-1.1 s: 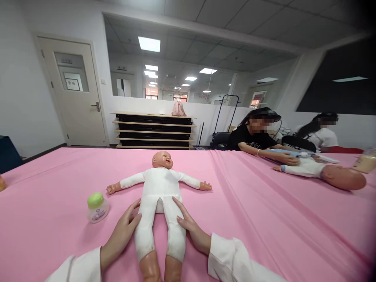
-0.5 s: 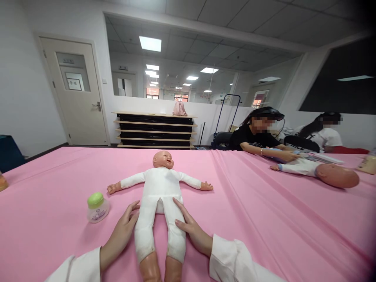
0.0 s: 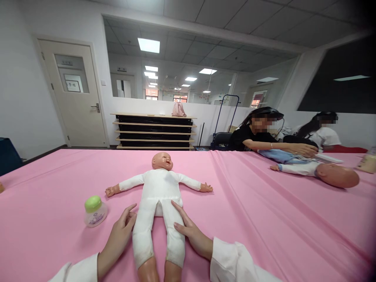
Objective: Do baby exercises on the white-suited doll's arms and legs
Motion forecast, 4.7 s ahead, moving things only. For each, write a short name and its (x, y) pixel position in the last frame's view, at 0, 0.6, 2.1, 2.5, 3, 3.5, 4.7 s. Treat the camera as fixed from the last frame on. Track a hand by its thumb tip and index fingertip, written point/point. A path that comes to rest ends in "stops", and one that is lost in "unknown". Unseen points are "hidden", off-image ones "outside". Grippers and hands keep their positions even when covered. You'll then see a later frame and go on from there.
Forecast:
left hand: (138, 211)/(138, 203) (137, 211)/(135, 202) (137, 233)/(136, 217) (145, 256)/(146, 232) (147, 261)/(151, 237) outside/(161, 257) outside
right hand: (175, 223)/(173, 201) (176, 222)/(173, 201) (185, 226)/(181, 216) (181, 235)/(176, 219) (178, 241)/(176, 226) (170, 271)/(175, 225) (184, 229)/(182, 219)

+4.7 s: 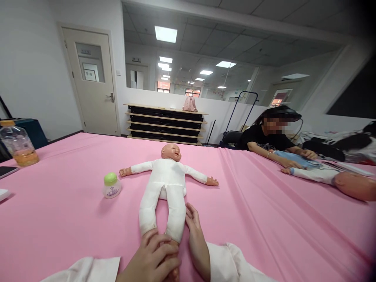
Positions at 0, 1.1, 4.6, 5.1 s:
left hand: (180, 270)/(182, 259) (159, 241)/(168, 227) (146, 161)/(147, 162) unknown
right hand: (188, 210)/(187, 202) (189, 208)/(189, 203) (202, 169)/(205, 169) (203, 169)/(206, 167)

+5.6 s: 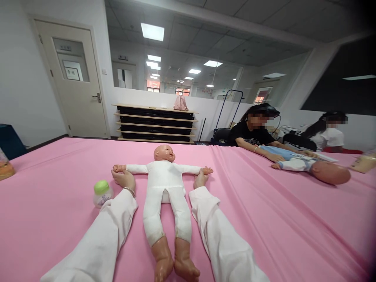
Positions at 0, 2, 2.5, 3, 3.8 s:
left hand: (123, 170)/(113, 168) (123, 170)/(110, 170) (124, 168)/(110, 168) (140, 166)/(129, 158) (147, 160)/(147, 157)

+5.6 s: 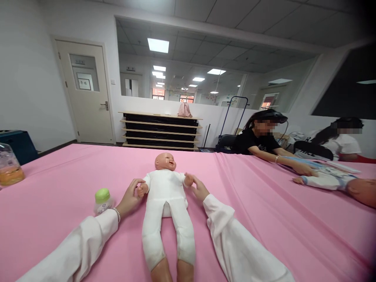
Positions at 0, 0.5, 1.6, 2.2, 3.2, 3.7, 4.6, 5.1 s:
right hand: (186, 182)/(186, 172) (179, 164)/(178, 164) (186, 184)/(185, 180) (187, 176)/(192, 168) unknown

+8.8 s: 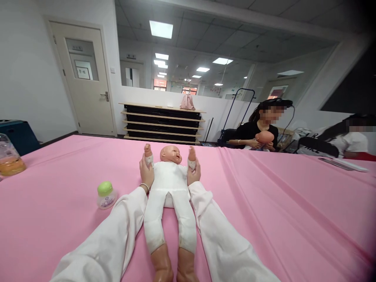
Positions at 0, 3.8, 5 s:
left hand: (150, 163)/(145, 153) (127, 166)/(118, 166) (128, 167)/(118, 165)
right hand: (185, 167)/(183, 158) (189, 183)/(192, 175) outside/(188, 240)

